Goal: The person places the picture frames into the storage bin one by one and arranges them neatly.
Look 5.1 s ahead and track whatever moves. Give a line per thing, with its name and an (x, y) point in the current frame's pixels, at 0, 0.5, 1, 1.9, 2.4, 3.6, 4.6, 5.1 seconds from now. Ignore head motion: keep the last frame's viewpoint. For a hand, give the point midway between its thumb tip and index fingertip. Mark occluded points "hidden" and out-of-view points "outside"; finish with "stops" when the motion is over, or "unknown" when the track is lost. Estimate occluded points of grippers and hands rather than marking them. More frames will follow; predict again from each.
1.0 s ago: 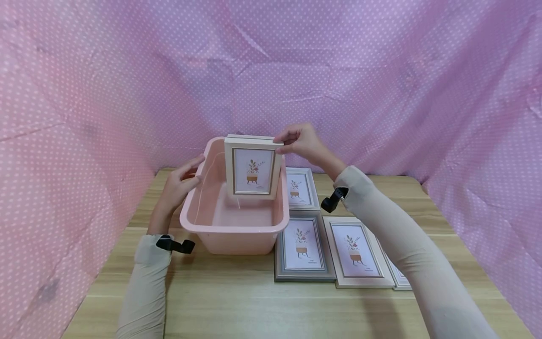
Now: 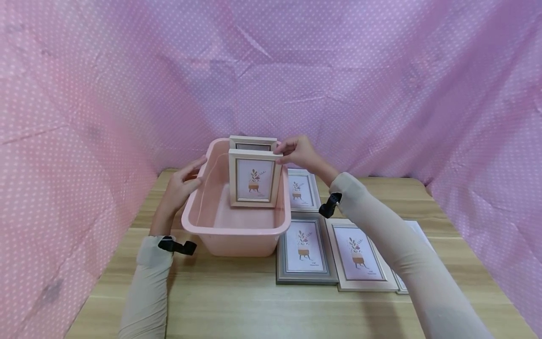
right hand: (273, 157) (273, 157) (272, 157) (270, 156) (271, 153) (270, 149) (278, 145) (301, 152)

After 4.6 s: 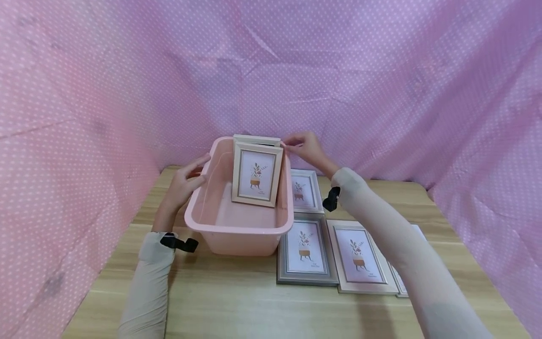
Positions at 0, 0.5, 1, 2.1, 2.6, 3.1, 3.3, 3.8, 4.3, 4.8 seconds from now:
right hand: (283, 144) (305, 152) (316, 165) (315, 175) (313, 177) stops

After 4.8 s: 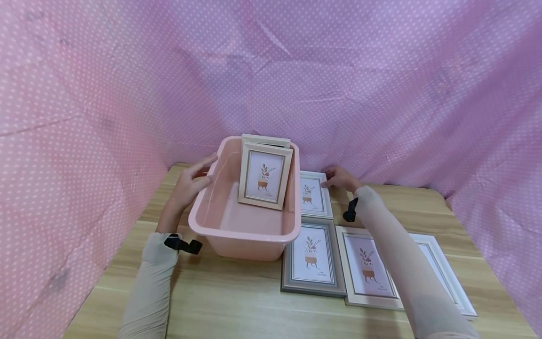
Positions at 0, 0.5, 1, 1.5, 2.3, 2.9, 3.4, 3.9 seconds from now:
white picture frame: (308, 194) (308, 193) (311, 189) (312, 186) (317, 186) (321, 186) (325, 187) (325, 188)
right hand: (319, 180) (321, 179) (325, 172) (330, 164) (339, 161) (345, 161) (350, 162) (351, 162)

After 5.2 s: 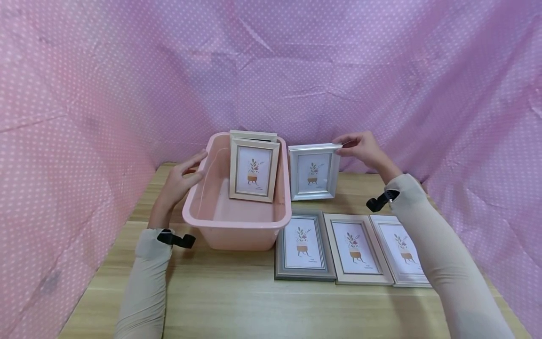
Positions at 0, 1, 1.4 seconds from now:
white picture frame: hidden (320, 150) (318, 130)

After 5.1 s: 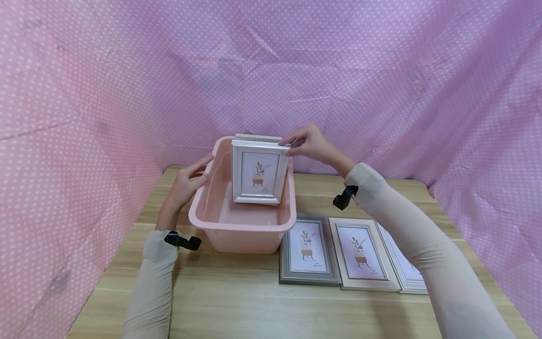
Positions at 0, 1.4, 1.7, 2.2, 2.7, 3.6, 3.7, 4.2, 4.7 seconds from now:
white picture frame: (259, 173) (258, 181) stops
right hand: (281, 148) (279, 159) (278, 158) (273, 159) (273, 160) (273, 155) stops

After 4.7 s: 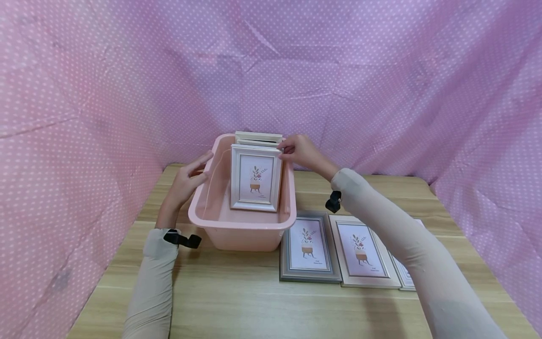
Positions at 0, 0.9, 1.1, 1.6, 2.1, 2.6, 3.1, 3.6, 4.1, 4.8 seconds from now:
right hand: (276, 152) (281, 153) (284, 153) (299, 167) (310, 193) (315, 212) (313, 216) stops

